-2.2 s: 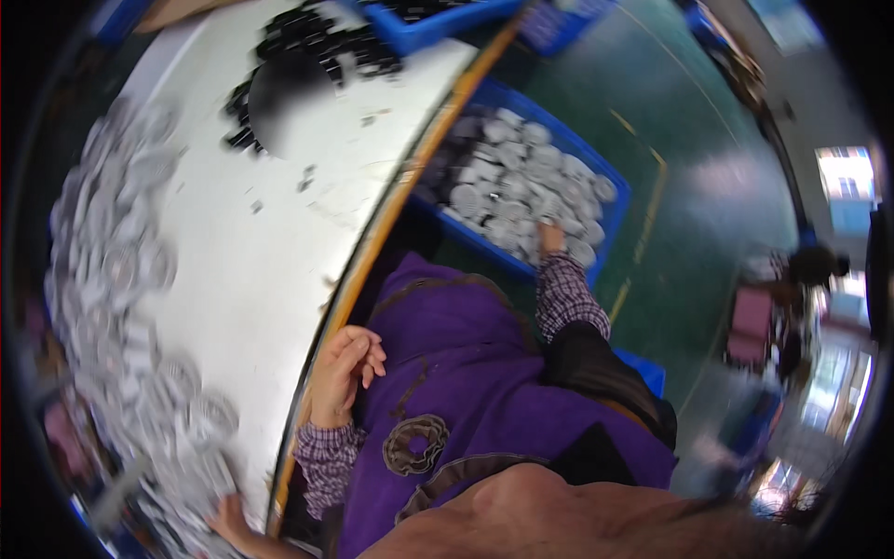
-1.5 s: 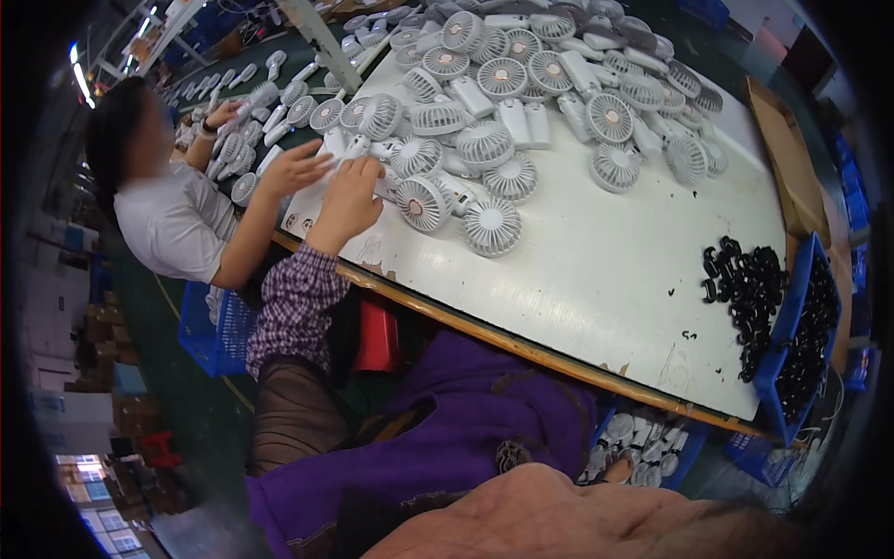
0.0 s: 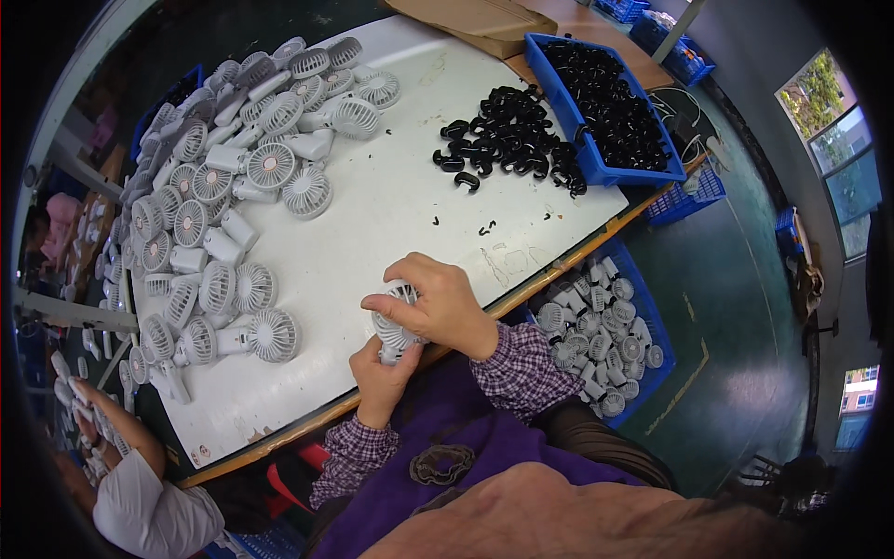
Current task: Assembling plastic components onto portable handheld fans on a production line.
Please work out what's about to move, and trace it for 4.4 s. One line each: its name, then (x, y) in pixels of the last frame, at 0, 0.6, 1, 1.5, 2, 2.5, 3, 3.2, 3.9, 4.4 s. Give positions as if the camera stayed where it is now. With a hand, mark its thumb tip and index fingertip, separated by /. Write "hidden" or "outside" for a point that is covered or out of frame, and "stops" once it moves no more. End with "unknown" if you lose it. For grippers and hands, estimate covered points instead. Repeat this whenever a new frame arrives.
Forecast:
white handheld fan: (395, 319) (347, 283) (368, 281) (386, 296) (406, 289) (576, 299) (601, 297) hidden hidden hidden
black plastic clip: hidden (449, 197) (375, 307) (372, 315) (407, 308) hidden hidden hidden hidden hidden
left hand: (416, 343)/(403, 334) (364, 315)/(365, 307) (390, 313)/(375, 307) (361, 300)/(390, 320) (398, 338)/(432, 344) (488, 346)/(497, 351) (412, 253)/(418, 259) (418, 258)/(421, 262) (440, 264)/(441, 273) (185, 376)/(167, 369)
right hand: (379, 299)/(395, 281) (465, 210)/(459, 206) (404, 300)/(396, 313) (419, 295)/(414, 268) (425, 296)/(401, 263) (586, 313)/(560, 295) (594, 309)/(594, 304) (530, 168)/(538, 135) (453, 125)/(460, 103) (459, 126)/(459, 101)

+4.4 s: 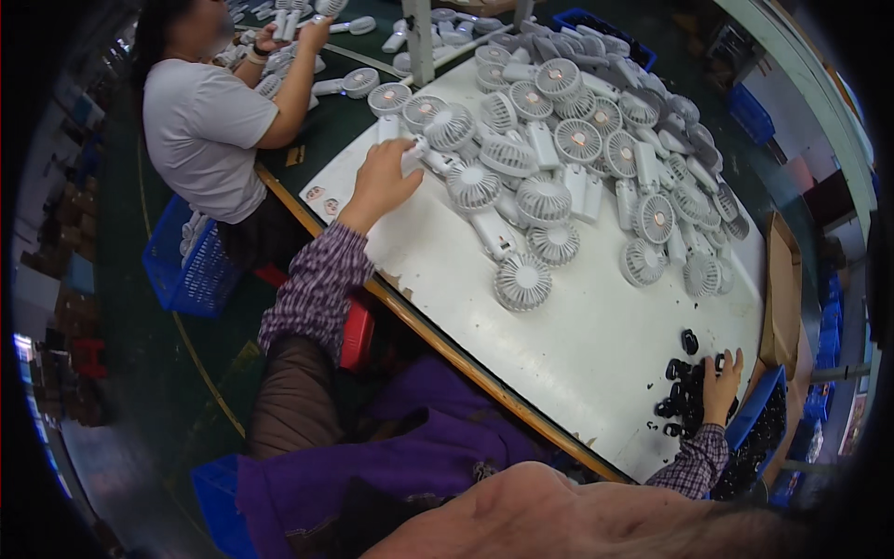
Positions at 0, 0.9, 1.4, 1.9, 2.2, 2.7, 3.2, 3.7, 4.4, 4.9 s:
white handheld fan: (437, 137) (593, 396) (572, 374) (606, 336) (607, 359) (609, 400) (605, 411) (594, 519) hidden hidden
black plastic clip: hidden hidden hidden (633, 376) (584, 373) (579, 401) (578, 410) hidden hidden hidden
left hand: (419, 170)/(417, 143) (562, 411)/(573, 369) (554, 381)/(548, 381) (579, 367)/(576, 350) (581, 387)/(573, 368) (592, 377)/(578, 422) (555, 408)/(548, 437) (556, 496)/(552, 494) (483, 407)/(476, 408) (494, 256)/(523, 250)
right hand: (713, 362)/(729, 352) (608, 394)/(633, 371) (651, 388)/(654, 388) (633, 391)/(632, 388) (600, 400)/(611, 382) (635, 401)/(654, 357) (591, 424)/(602, 385) (587, 522)/(591, 506) (552, 471)/(547, 467) (609, 498)/(608, 492)

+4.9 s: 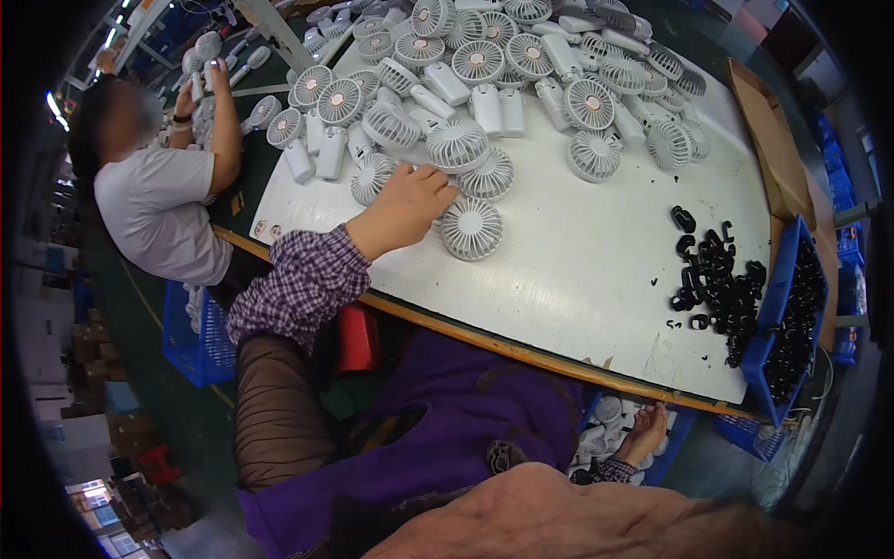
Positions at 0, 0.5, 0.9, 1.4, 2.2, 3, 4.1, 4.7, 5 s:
white handheld fan: (462, 221) (566, 301) (595, 305) (575, 243) (601, 288) (620, 303) (592, 361) (558, 405) (561, 394)
black plastic clip: hidden hidden (703, 307) (690, 300) (588, 309) (617, 317) (586, 351) hidden hidden
left hand: (425, 212)/(448, 193) (542, 308)/(551, 279) (579, 326)/(564, 302) (562, 265)/(568, 263) (586, 309)/(573, 300) (582, 339)/(588, 353) (551, 337)/(565, 326) (568, 379)/(568, 365) (567, 370)/(566, 356)
right hand: (663, 409)/(660, 403) (650, 346)/(668, 314) (643, 292)/(632, 283) (678, 313)/(682, 305) (580, 328)/(578, 333) (646, 303)/(645, 277) (686, 335)/(686, 287) (578, 339)/(584, 281) (569, 322)/(574, 276)

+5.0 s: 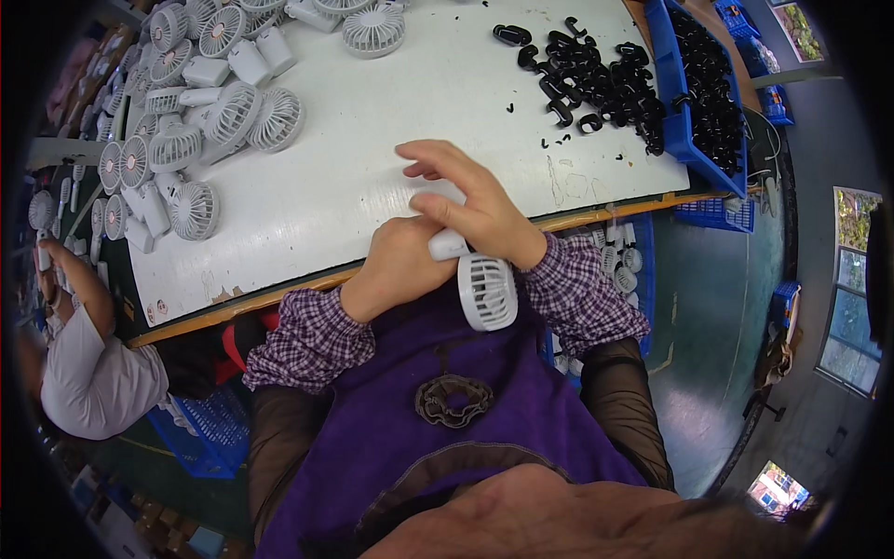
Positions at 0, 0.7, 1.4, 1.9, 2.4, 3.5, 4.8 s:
white handheld fan: (478, 278) (517, 230) (511, 201) (605, 297) hidden hidden hidden
white handheld fan: hidden hidden (311, 205) (311, 205) (311, 205) (437, 193) (436, 151)
black plastic clip: hidden (495, 239) (495, 215) (597, 293) hidden hidden hidden
black plastic clip: hidden hidden hidden hidden hidden (579, 111) (422, 181)
left hand: (466, 251)/(457, 237) (485, 278)/(482, 297) (480, 267)/(488, 277) (519, 303)/(521, 307) (402, 299)/(408, 298) (444, 234)/(418, 198) (437, 190)/(419, 183)
right hand: (423, 203)/(404, 155) (565, 159)/(529, 136) (521, 216)/(497, 180) (603, 294)/(595, 284) (593, 335)/(590, 327) (439, 185)/(458, 138) (452, 196)/(449, 205)

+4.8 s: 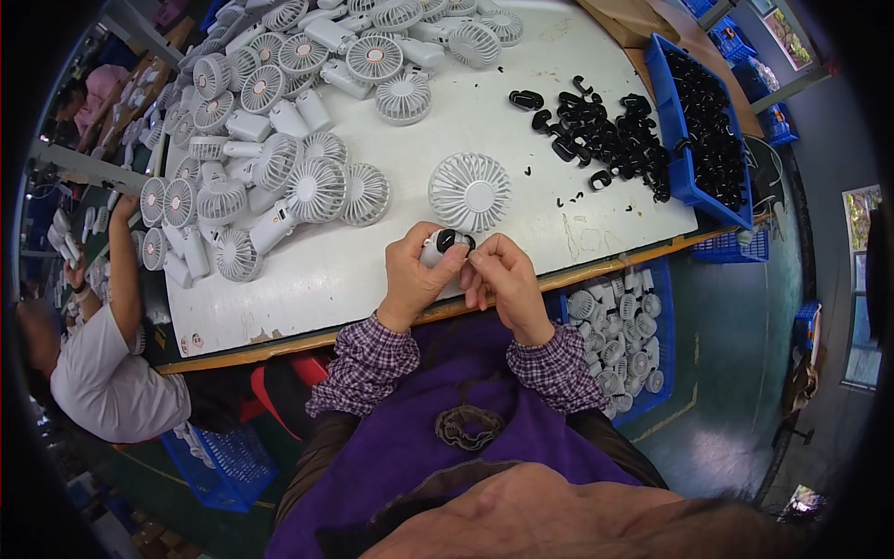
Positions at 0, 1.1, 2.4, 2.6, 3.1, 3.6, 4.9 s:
white handheld fan: (462, 211) (487, 229) hidden hidden hidden hidden hidden
white handheld fan: (304, 198) (304, 198) (304, 198) (308, 198) (472, 240) (462, 227) (475, 217)
black plastic clip: (453, 240) (496, 253) hidden hidden hidden hidden hidden
black plastic clip: (601, 180) (601, 180) (601, 180) (601, 180) (601, 180) (602, 180) (459, 249)
left hand: (464, 248)/(448, 241) (461, 276)/(489, 301) (292, 254)/(282, 237) (296, 232)/(280, 198) (470, 269)/(453, 234) (441, 242)/(449, 249) (474, 247)/(465, 250)
right hand: (478, 253)/(475, 261) (504, 246)/(472, 216) (585, 286)/(580, 283) (600, 284)/(596, 281) (468, 248)/(486, 197) (615, 188)/(612, 192) (502, 261)/(502, 258)

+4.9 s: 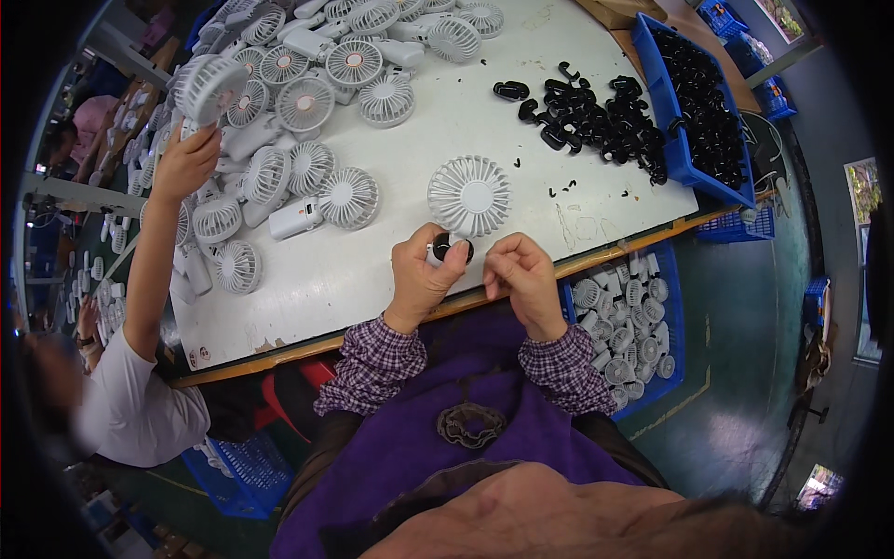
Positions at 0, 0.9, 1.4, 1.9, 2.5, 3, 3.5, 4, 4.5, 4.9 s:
white handheld fan: (462, 214) (510, 228) (636, 306) hidden hidden hidden hidden hidden hidden hidden
white handheld fan: (335, 204) (335, 204) (335, 204) (335, 204) (359, 202) (457, 235) (421, 211) (402, 200) (446, 210) (454, 222)
black plastic clip: (451, 247) (485, 243) hidden hidden hidden hidden hidden hidden hidden hidden
black plastic clip: hidden hidden hidden hidden hidden hidden (554, 133) (541, 136) (434, 243) (433, 246)
left hand: (464, 245)/(456, 247) (473, 268)/(504, 288) (533, 318)/(536, 330) (480, 299)/(484, 308) (344, 244)/(326, 213) (457, 273)/(435, 248) (415, 235)/(422, 236) (413, 232)/(410, 222) (458, 254)/(438, 240) (438, 237)/(445, 254)
right hand: (493, 256)/(493, 254) (519, 246)/(486, 219) (636, 313)/(626, 301) (629, 273)/(623, 269) (641, 282)/(635, 278) (455, 223)/(465, 187) (556, 145)/(564, 140) (544, 148)/(552, 144) (468, 245)/(460, 233) (519, 216)/(519, 164)

